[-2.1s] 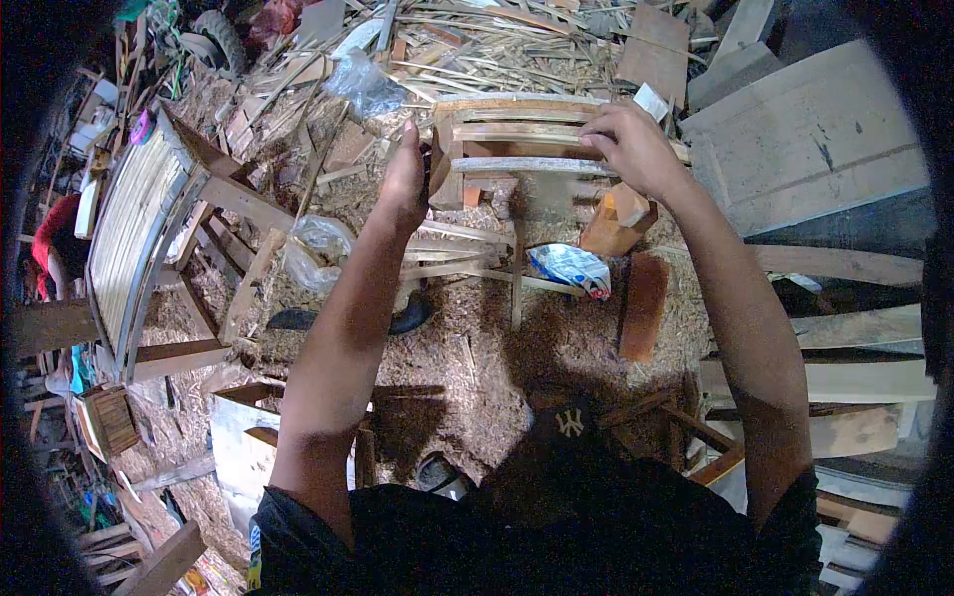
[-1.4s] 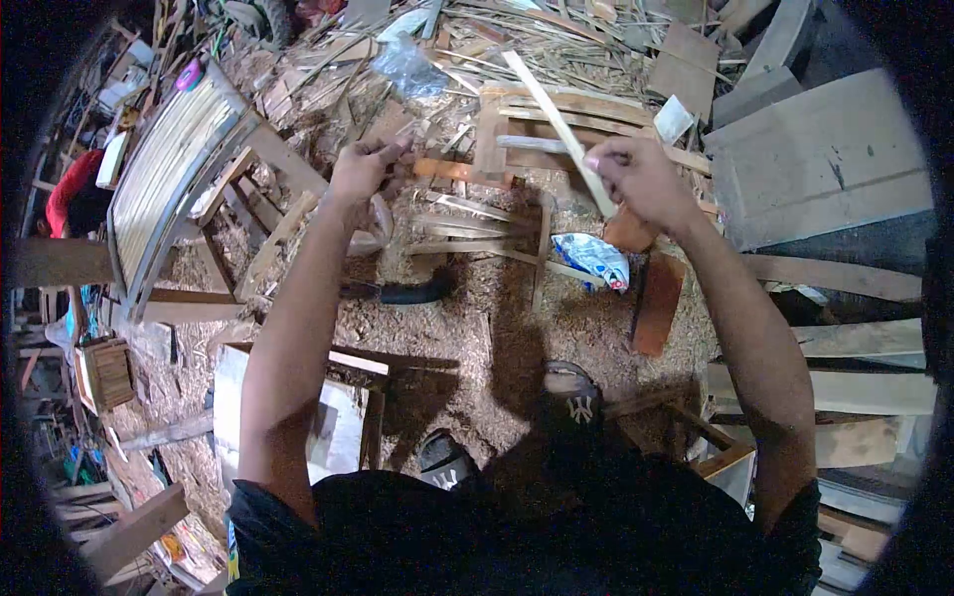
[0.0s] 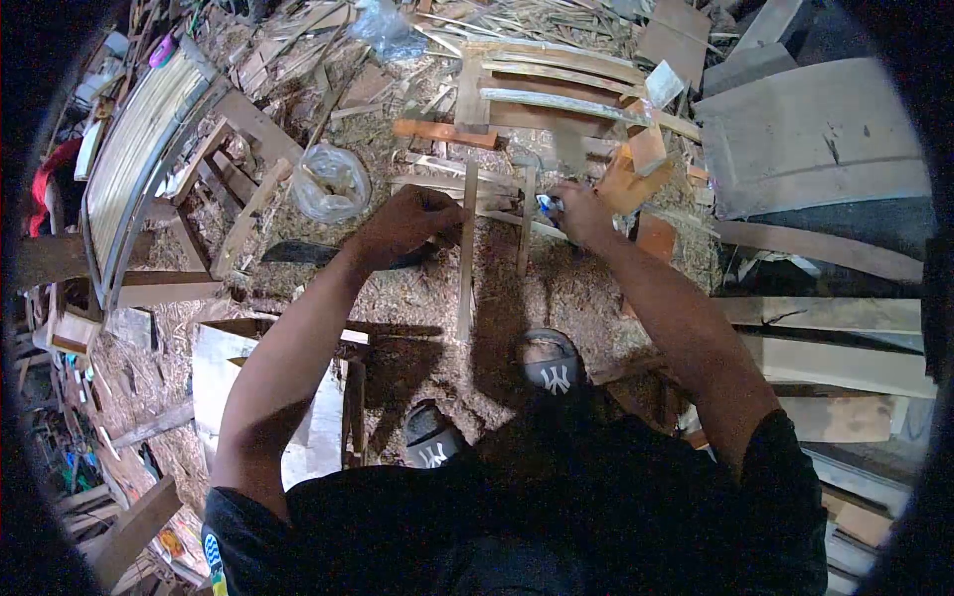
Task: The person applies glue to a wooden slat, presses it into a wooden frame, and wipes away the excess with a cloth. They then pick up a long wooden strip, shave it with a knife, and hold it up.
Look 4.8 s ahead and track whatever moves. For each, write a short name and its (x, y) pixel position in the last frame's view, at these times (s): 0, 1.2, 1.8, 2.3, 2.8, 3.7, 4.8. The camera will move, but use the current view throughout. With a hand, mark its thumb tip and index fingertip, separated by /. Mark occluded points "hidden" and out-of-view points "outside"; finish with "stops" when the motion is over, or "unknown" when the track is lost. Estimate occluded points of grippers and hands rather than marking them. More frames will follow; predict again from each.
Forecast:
thin pale wooden slat: (468, 249) (457, 226) (456, 229) (457, 228) (463, 227) (465, 230) (459, 218)
blue and white glue pouch: (555, 207) (577, 224) (572, 229) (570, 230) (570, 234) (565, 235) (584, 211)
left hand: (464, 211)/(456, 226) (483, 203)/(484, 197) (487, 203)/(488, 193) (493, 202)/(493, 197) (496, 204)/(494, 197) (507, 203)/(504, 196) (483, 197)/(488, 188)
right hand: (559, 208)/(549, 194) (560, 169)/(558, 166) (547, 175)/(545, 174) (547, 173)/(549, 172) (555, 197)/(558, 195) (551, 191)/(557, 189) (596, 175)/(600, 169)

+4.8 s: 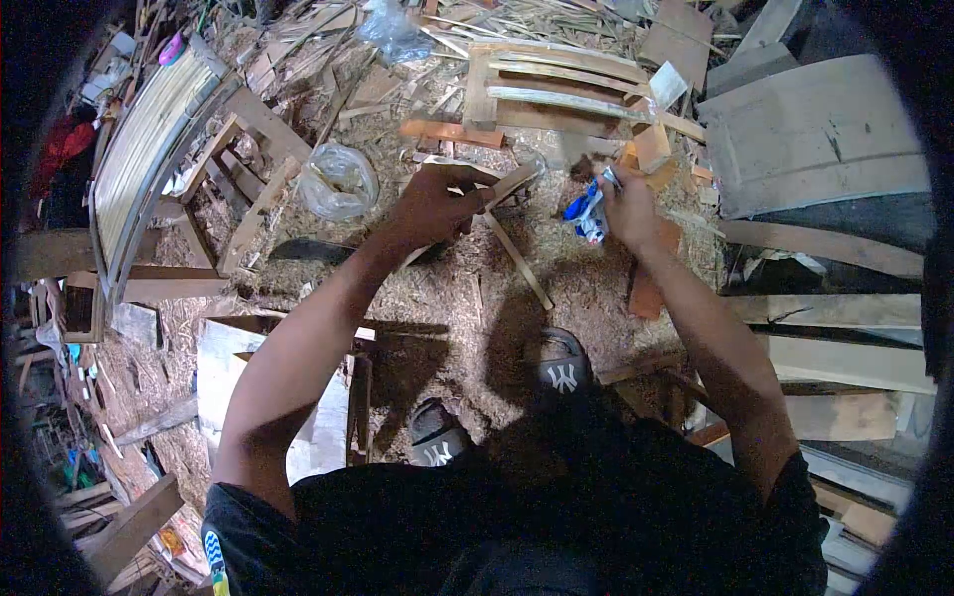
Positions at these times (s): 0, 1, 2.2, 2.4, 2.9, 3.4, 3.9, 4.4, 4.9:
thin pale wooden slat: (467, 213) (472, 211) (467, 216) (466, 215) (473, 164) stops
small wooden frame with curved rails: (560, 88) (560, 88) (562, 107) (561, 100) (561, 95) (561, 100) (561, 91) stops
orange-brown wooden block: (644, 167) (644, 167) (644, 167) (644, 167) (644, 167) (644, 167) (672, 179) (661, 173) (651, 177)
left hand: (491, 192)/(495, 184) (496, 189)/(502, 179) (494, 195)/(497, 189) (489, 182)/(492, 174) (484, 139)/(493, 138) stops
right hand: (601, 173)/(606, 167) (634, 109)/(666, 74) (654, 132)/(640, 156) (669, 125)/(649, 150) (671, 129)/(651, 142) (641, 157)/(630, 148) (640, 204)/(648, 177) (640, 199)/(646, 174) (633, 207)/(642, 179)

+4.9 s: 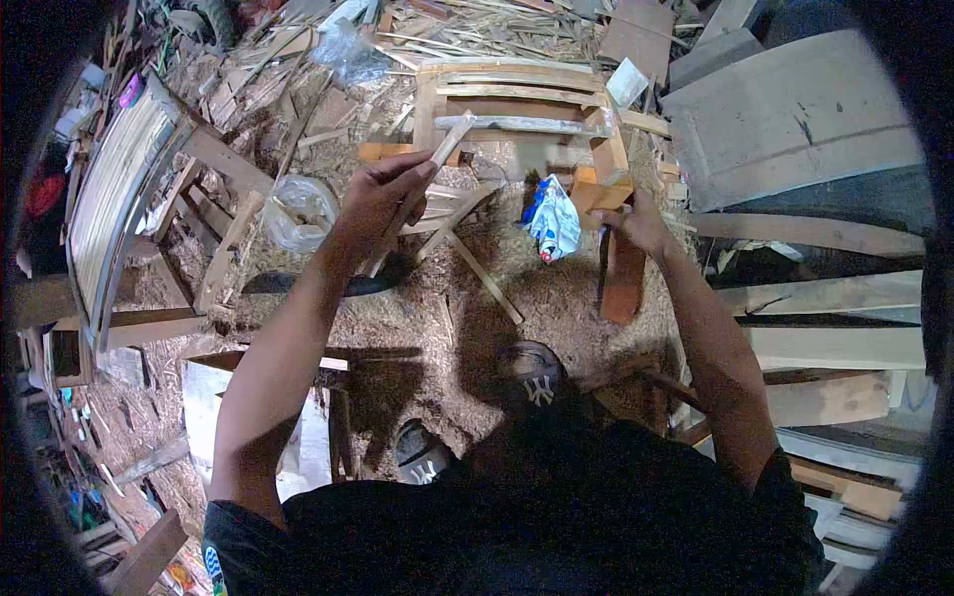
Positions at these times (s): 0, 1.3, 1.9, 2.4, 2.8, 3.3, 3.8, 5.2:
thin pale wooden slat: (419, 191) (399, 244) (388, 243) (398, 242) (410, 244) (411, 251) (424, 260) (428, 267)
blue and white glue pouch: (552, 218) (544, 214) (534, 234) (533, 290) (552, 294) (542, 301) (555, 298) (554, 290)
orange-brown wooden block: (601, 194) (561, 210) stops
left hand: (428, 163)/(439, 160) (414, 222)/(422, 215) (403, 221)/(415, 216) (416, 219)/(425, 213) (430, 223)/(443, 215) (435, 235)/(446, 226) (448, 244)/(462, 231) (458, 248)/(476, 232)
right hand: (596, 214)/(603, 184) (550, 216)/(572, 221) (556, 223)/(563, 197) (526, 249)/(528, 242) (552, 226)/(546, 243) (541, 232)/(547, 248) (552, 207)/(557, 247) (540, 214)/(546, 233)

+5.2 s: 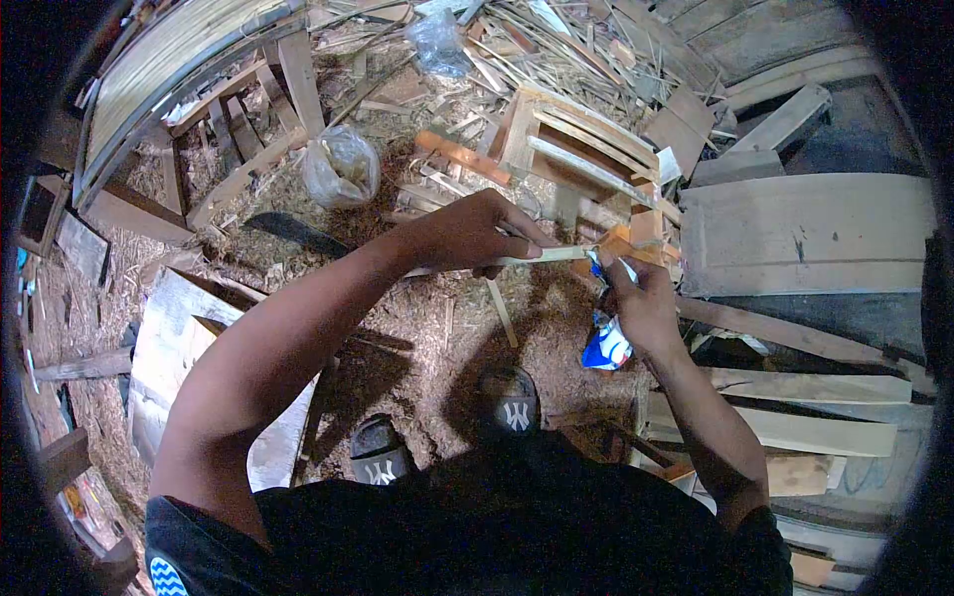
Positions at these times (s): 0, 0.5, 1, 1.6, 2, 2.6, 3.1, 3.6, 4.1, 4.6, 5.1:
blue and white glue pouch: (608, 313) (611, 318) (612, 319) (622, 318) (624, 305) (624, 298) (617, 310) stops
right hand: (605, 250)/(599, 267) (612, 253)/(609, 264) (609, 257)/(609, 264) (614, 257)/(609, 267) (617, 258)/(607, 268) (634, 281)/(622, 288) (639, 336)/(626, 347) (635, 318)/(637, 327) (645, 277)/(579, 297) (622, 297)/(613, 307) (596, 298)/(610, 243)

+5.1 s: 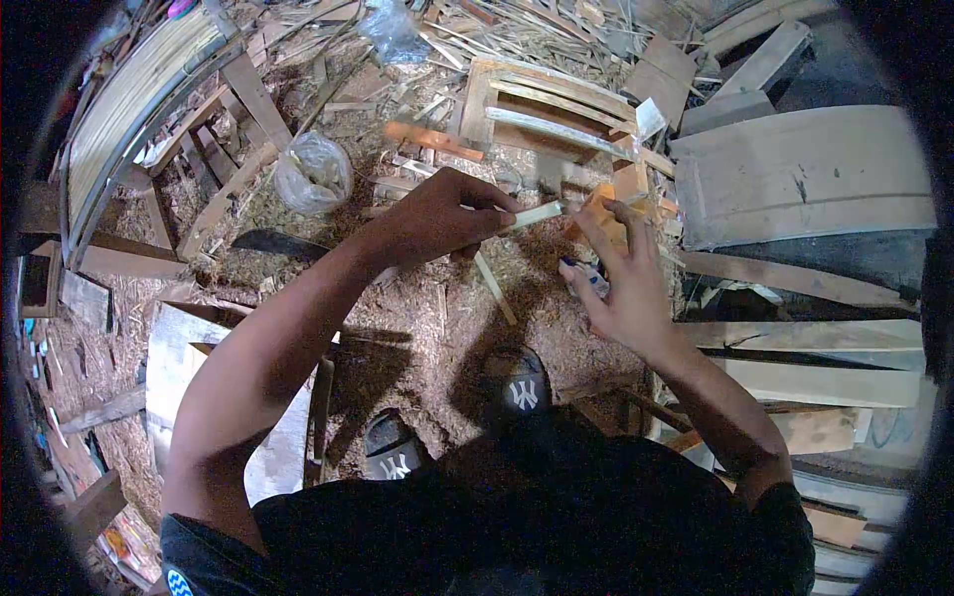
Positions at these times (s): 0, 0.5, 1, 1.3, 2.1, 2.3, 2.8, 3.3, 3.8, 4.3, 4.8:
right hand: (577, 265)/(581, 204) (566, 275)/(565, 214) (572, 265)/(580, 203) (570, 267)/(573, 206) (573, 275)/(573, 215) (570, 276)/(570, 217) (566, 281)/(562, 221) (570, 280)/(567, 224) (571, 275)/(572, 218) (578, 267)/(594, 221) (642, 208)/(660, 174)

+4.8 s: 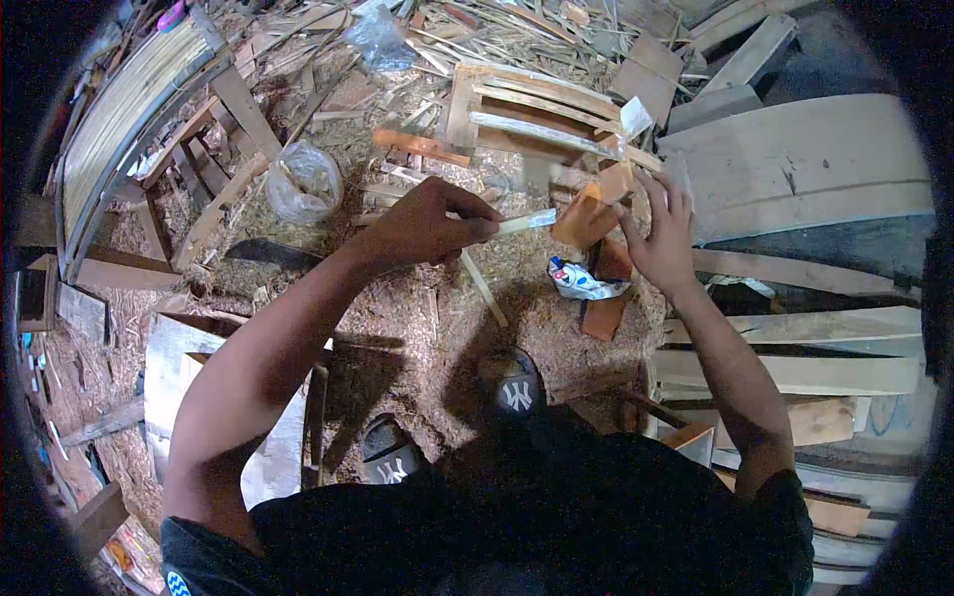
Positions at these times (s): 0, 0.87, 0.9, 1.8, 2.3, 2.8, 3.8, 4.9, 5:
thin pale wooden slat: (464, 237) (465, 241) (463, 238) (436, 194) (436, 195) (433, 194) (435, 196) stops
left hand: (494, 227)/(491, 227) (497, 234)/(493, 232) (497, 234)/(493, 232) (456, 162)/(459, 162) (458, 161)/(461, 160) (454, 162)/(457, 163) stops
right hand: (627, 206)/(645, 172) (560, 125)/(534, 99) (551, 120)/(522, 96) (508, 117)/(483, 99) (516, 112)/(489, 97) (508, 114)/(488, 97) (518, 111)/(500, 95) (513, 163)/(507, 105) (509, 183)/(493, 126)

